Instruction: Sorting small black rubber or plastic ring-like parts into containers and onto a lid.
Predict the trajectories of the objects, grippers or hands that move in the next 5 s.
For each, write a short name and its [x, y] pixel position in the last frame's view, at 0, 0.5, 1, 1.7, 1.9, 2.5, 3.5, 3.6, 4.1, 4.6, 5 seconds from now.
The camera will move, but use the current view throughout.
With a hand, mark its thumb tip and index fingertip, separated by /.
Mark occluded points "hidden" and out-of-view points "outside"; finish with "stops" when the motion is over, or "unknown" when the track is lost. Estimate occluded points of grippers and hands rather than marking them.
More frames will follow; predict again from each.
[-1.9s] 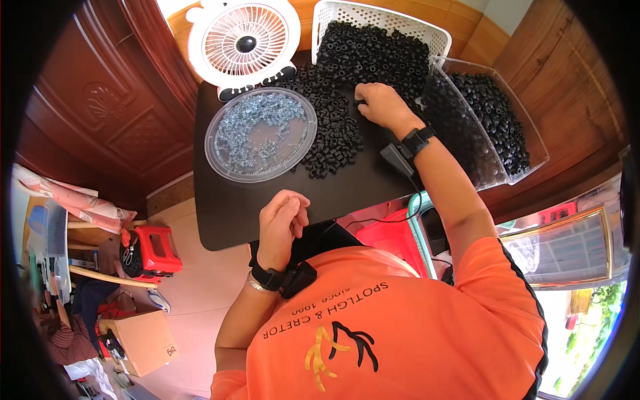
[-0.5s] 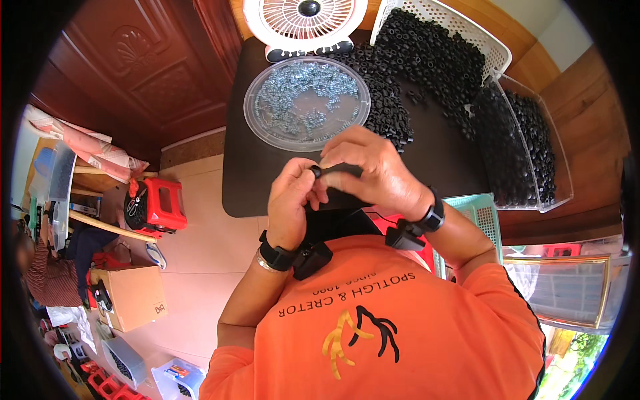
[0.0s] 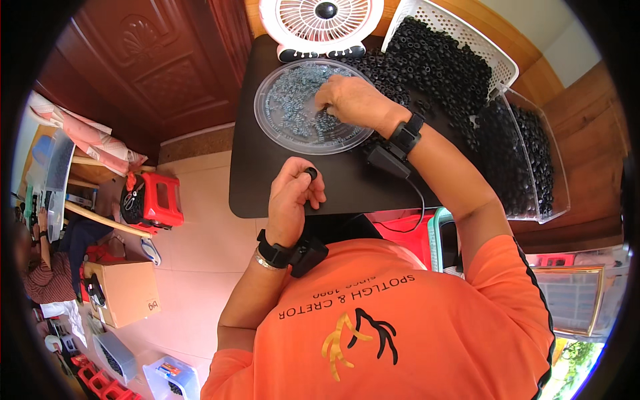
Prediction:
black plastic barrel-shaped shell: [311, 173] [314, 173] [313, 172] [323, 171] [326, 171] [334, 171] [337, 188] stops
small black plastic insert: hidden hidden hidden hidden hidden hidden hidden [344, 156] [334, 164] [345, 173] [344, 179]
left hand: [304, 173]/[315, 172] [308, 173]/[317, 174] [307, 172]/[317, 172] [327, 176]/[338, 174] [325, 174]/[339, 172] [328, 169]/[334, 170] [328, 187]/[340, 185] stops
right hand: [331, 107]/[324, 104] [326, 110]/[324, 109] [332, 99]/[325, 95] [345, 177]/[343, 178] [348, 187]/[346, 173] [432, 115]/[437, 113] [348, 173]/[337, 165] [349, 163]/[341, 155] [344, 163]/[333, 159] [355, 167]/[349, 167] [354, 177]/[350, 174]

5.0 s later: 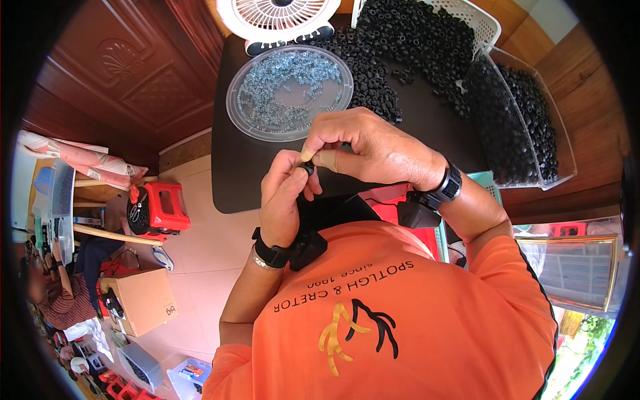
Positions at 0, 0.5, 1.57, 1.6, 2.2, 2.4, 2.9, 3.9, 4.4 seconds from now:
black plastic barrel-shaped shell: [308, 168] [304, 159] [315, 157] [315, 157] [315, 164] [316, 167] [314, 165] [547, 164] [540, 157]
small black plastic insert: [309, 162] [304, 152] [312, 148] [312, 148] [312, 156] [313, 158] [311, 157] hidden hidden
left hand: [299, 169]/[309, 167] [298, 161]/[310, 159] [296, 154]/[324, 153] [299, 155]/[327, 157] [299, 161]/[325, 165] [302, 164]/[326, 162] [302, 160]/[323, 164] [295, 152]/[316, 156] [290, 154]/[310, 158]
right hand: [319, 159]/[315, 157] [313, 162]/[310, 154] [315, 166]/[313, 136] [316, 166]/[313, 137] [312, 174]/[314, 145] [310, 177]/[314, 147] [317, 169]/[315, 149] [538, 142]/[549, 139] [526, 129]/[530, 124]

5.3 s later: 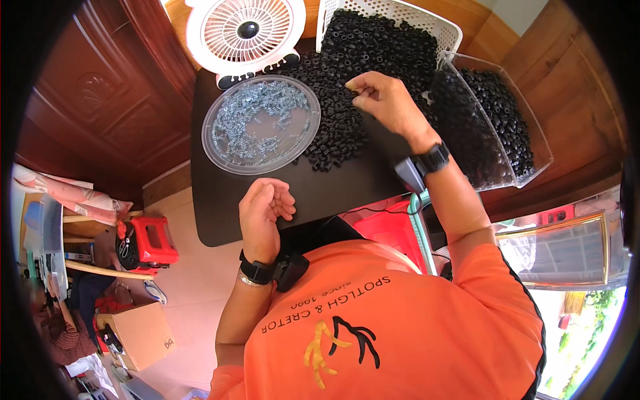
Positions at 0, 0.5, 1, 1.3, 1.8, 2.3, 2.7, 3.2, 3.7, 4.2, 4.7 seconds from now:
black plastic barrel-shaped shell: [355, 94] [292, 183] [281, 191] [249, 193] [247, 194] [247, 192] [247, 190] [273, 190] [280, 181] [282, 181] [283, 186]
left hand: [267, 185]/[285, 186] [276, 189]/[295, 183] [267, 192]/[289, 183] [239, 193]/[257, 196] [236, 193]/[252, 196] unknown
right hand: [358, 101]/[352, 87] [297, 197]/[289, 177] [287, 203]/[272, 186] [289, 147]/[287, 141] [263, 114]/[263, 109] [259, 118]/[259, 115] [254, 132]/[253, 130] [271, 176]/[277, 181] [295, 189]/[289, 171] [381, 113]/[381, 106] [315, 150]/[311, 149]

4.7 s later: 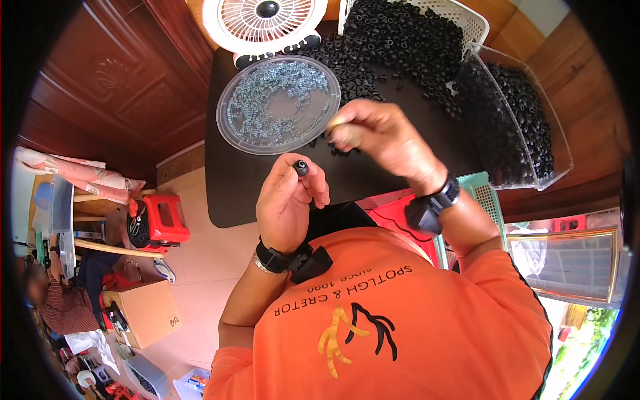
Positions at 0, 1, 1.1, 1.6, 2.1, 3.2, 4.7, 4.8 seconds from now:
black plastic barrel-shaped shell: [301, 168] [280, 173] [281, 173] [284, 172] [287, 173] [297, 154] [312, 167] [312, 167]
small black plastic insert: [328, 133] [290, 155] [288, 159] [284, 164] [284, 167] [295, 147] [308, 159] [308, 159]
left hand: [286, 167]/[309, 172] [268, 174]/[288, 173] [269, 173]/[289, 172] [270, 172]/[290, 173] [278, 171]/[293, 176] [282, 156]/[307, 150] [294, 165]/[325, 170] [294, 165]/[325, 172]
right hand: [337, 133]/[332, 131] [298, 150]/[291, 148] [297, 156]/[289, 153] [294, 160]/[290, 156] [296, 160]/[290, 159] [300, 165]/[298, 144] [310, 180]/[308, 150] [310, 181]/[308, 151]

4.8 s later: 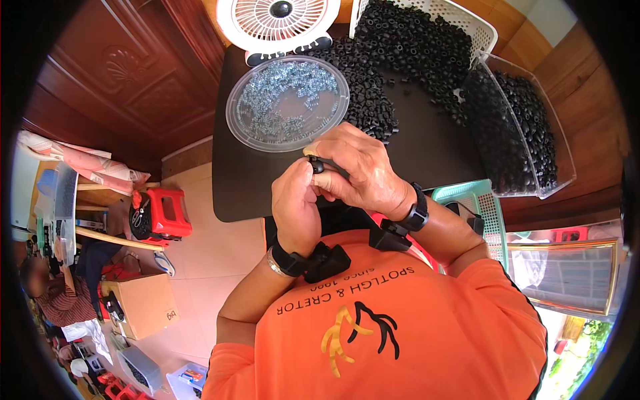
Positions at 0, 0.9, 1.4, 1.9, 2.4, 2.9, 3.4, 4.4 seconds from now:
left hand: [299, 163]/[329, 171] [301, 158]/[326, 156] [296, 177]/[326, 175] [296, 172]/[322, 166] [303, 170]/[323, 170] [308, 174]/[330, 180] [307, 171]/[327, 179] [299, 157]/[318, 174]
right hand: [315, 179]/[314, 150] [312, 180]/[312, 151] [312, 185]/[314, 157] [306, 189]/[309, 162] [314, 179]/[311, 158] [318, 182]/[319, 161] [321, 177]/[323, 160] [316, 173]/[321, 163]

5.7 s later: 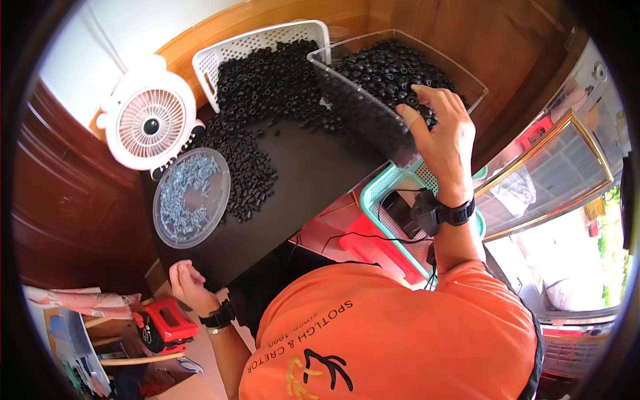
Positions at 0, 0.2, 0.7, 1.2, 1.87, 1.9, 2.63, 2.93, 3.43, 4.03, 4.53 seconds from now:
left hand: [178, 266]/[188, 263] [179, 269]/[187, 267] [176, 276]/[185, 275] [180, 271]/[190, 272] [192, 272]/[200, 270] [192, 270]/[200, 269] stops
right hand: [405, 110]/[417, 96] [407, 142]/[412, 147] [283, 217]/[289, 216] [284, 213]/[287, 213] [234, 150]/[234, 148] [235, 150]/[235, 149] [248, 149]/[249, 147] [249, 152]/[248, 149] [245, 131]/[243, 126] [260, 113]/[253, 111] [261, 110]/[253, 107]

